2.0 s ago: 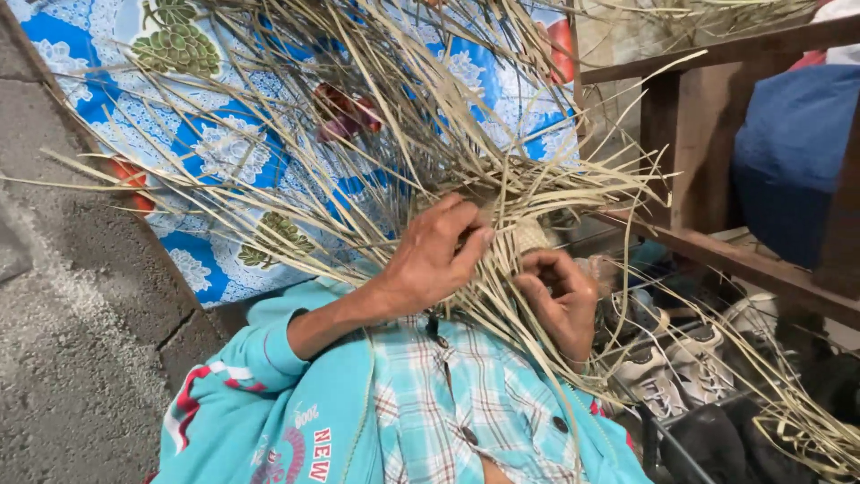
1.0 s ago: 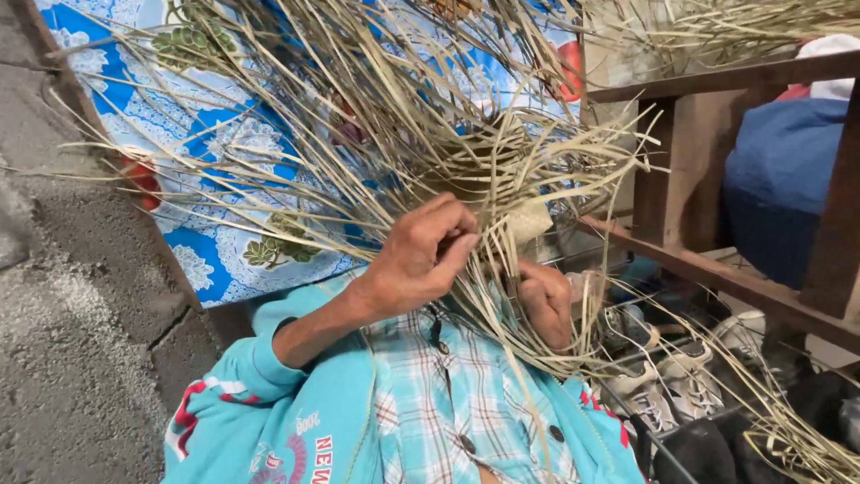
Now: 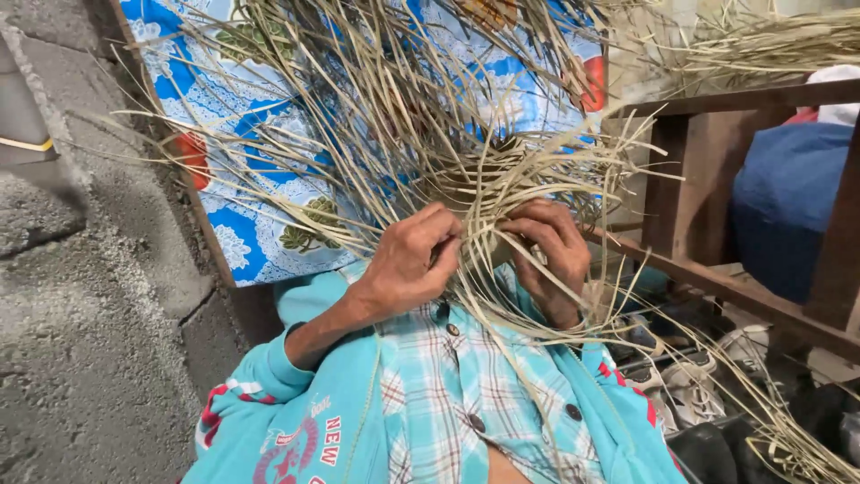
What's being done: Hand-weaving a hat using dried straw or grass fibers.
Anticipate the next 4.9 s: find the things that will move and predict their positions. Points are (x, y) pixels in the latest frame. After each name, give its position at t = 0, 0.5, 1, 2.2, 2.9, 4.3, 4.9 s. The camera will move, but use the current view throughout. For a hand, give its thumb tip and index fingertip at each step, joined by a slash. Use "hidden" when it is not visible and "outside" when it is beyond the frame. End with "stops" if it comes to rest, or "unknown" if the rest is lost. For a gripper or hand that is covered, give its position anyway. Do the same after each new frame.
left hand: (452, 236)/(461, 245) (449, 239)/(453, 247) (454, 242)/(453, 247) (467, 233)/(473, 241) (476, 229)/(480, 237) (490, 216)/(497, 229) (493, 233)/(498, 233)
right hand: (504, 232)/(503, 219) (568, 157)/(556, 173) (536, 202)/(551, 191) (471, 238)/(479, 221) (489, 244)/(487, 247) (498, 232)/(495, 231) (504, 217)/(509, 210)

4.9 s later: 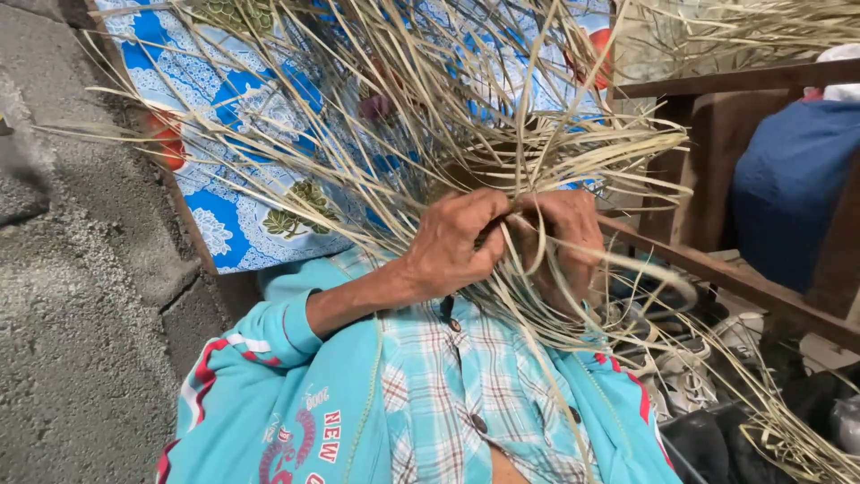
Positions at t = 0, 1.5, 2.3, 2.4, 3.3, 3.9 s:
left hand: (498, 224)/(504, 224) (512, 217)/(512, 234) (516, 223)/(515, 227) (515, 224)/(514, 229) (508, 218)/(523, 225) (517, 218)/(517, 224)
right hand: (511, 208)/(517, 201) (525, 212)/(519, 209) (520, 211)/(529, 207) (525, 210)/(535, 209) (532, 229)/(538, 218) (553, 278)/(550, 276)

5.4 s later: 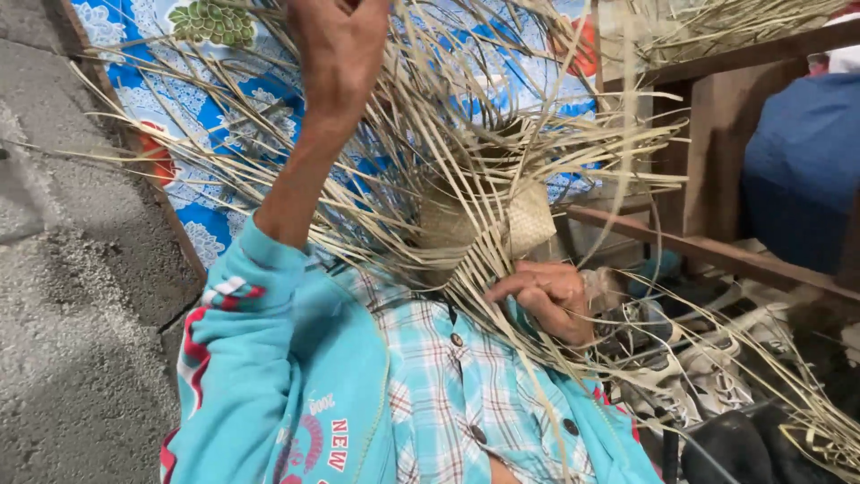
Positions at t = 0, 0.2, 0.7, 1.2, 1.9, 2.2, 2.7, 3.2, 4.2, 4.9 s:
partly woven straw hat with loose fibers: (484, 212) (482, 208) (493, 172) (492, 77) (468, 122) (462, 131) (474, 160) (477, 175) (475, 195) (471, 164)
left hand: outside/(376, 25) (411, 102)/(403, 110) (505, 162)/(496, 181) (490, 45)/(475, 66) (469, 145)/(460, 156) (474, 176)/(474, 187) (487, 213)/(485, 215) (493, 228)/(452, 253) (488, 250)/(465, 265) (484, 223)/(477, 209)
right hand: (520, 295)/(495, 301) (520, 298)/(492, 286) (470, 312)/(464, 288) (519, 205)/(524, 193) (671, 214)/(665, 193) (519, 183)/(511, 170) (498, 212)/(510, 186) (539, 157)/(536, 171) (461, 68)/(448, 16) (474, 211)/(468, 201)

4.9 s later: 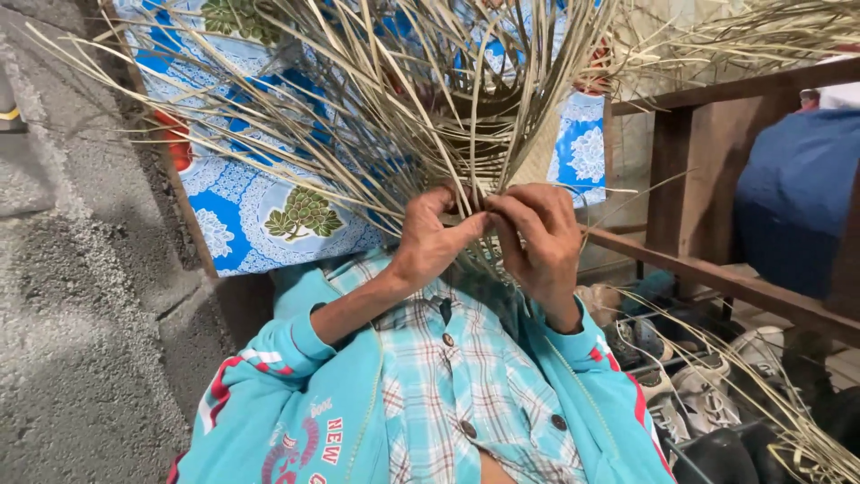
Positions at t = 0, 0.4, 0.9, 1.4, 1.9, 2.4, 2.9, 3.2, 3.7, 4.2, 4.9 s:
left hand: (499, 220)/(493, 206) (495, 215)/(491, 204) (493, 205)/(485, 230) (494, 199)/(491, 215) (497, 198)/(494, 216) (443, 216)/(434, 212) (465, 230)/(457, 213) (462, 216)/(462, 223) (458, 229)/(459, 238) (469, 229)/(463, 239) (507, 193)/(504, 202)
right hand: (491, 206)/(487, 195) (486, 206)/(492, 195) (482, 219)/(499, 216) (428, 335)/(444, 327) (595, 469)/outside unknown

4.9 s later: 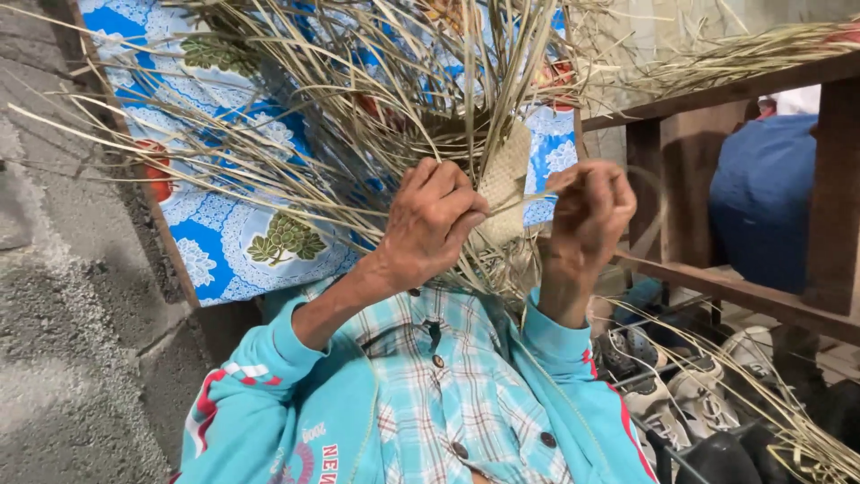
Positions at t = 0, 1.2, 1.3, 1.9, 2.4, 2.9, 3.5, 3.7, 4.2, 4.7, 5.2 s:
partly woven straw hat with loose fibers: (473, 177) (472, 167) (473, 165) (476, 169) (480, 177) (469, 180) (465, 201) (466, 198) (453, 202) stops
left hand: (484, 206)/(482, 215) (497, 205)/(492, 206) (499, 203)/(494, 204) (501, 206)/(500, 210) (499, 206)/(499, 211) (452, 209)/(456, 232) (459, 258)/(458, 250) (458, 265)/(458, 240) (441, 285)/(444, 263) (449, 277)/(443, 254) (444, 255)/(440, 254)
right hand: (599, 171)/(578, 180) (501, 195)/(504, 204) (502, 193)/(505, 203) (515, 174)/(522, 186) (554, 145)/(558, 154) (454, 277)/(451, 272) (442, 297)/(439, 288) (478, 239)/(467, 231) (453, 247)/(441, 247) (451, 249)/(442, 245) (458, 251)/(449, 244)

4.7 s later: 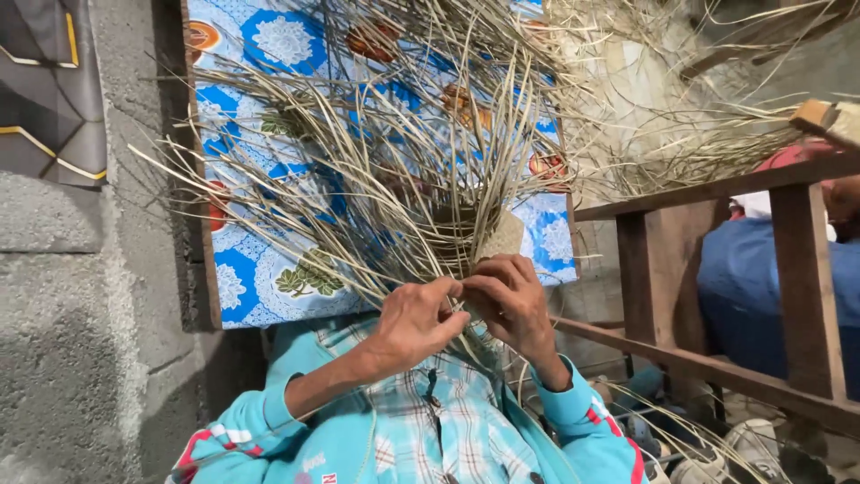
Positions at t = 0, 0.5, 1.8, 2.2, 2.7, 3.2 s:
partly woven straw hat with loose fibers: (470, 253) (466, 250) (462, 257) (465, 248) (457, 239) (456, 240)
left hand: (461, 316)/(457, 295) (457, 297)/(454, 296) (442, 298)/(445, 299) (434, 293)/(438, 291) (423, 289)/(425, 284) (420, 286)/(423, 288)
right hand: (465, 287)/(458, 283) (471, 291)/(464, 284) (455, 298)/(447, 284) (446, 292)/(441, 279) (432, 286)/(430, 274) (427, 289)/(425, 277)

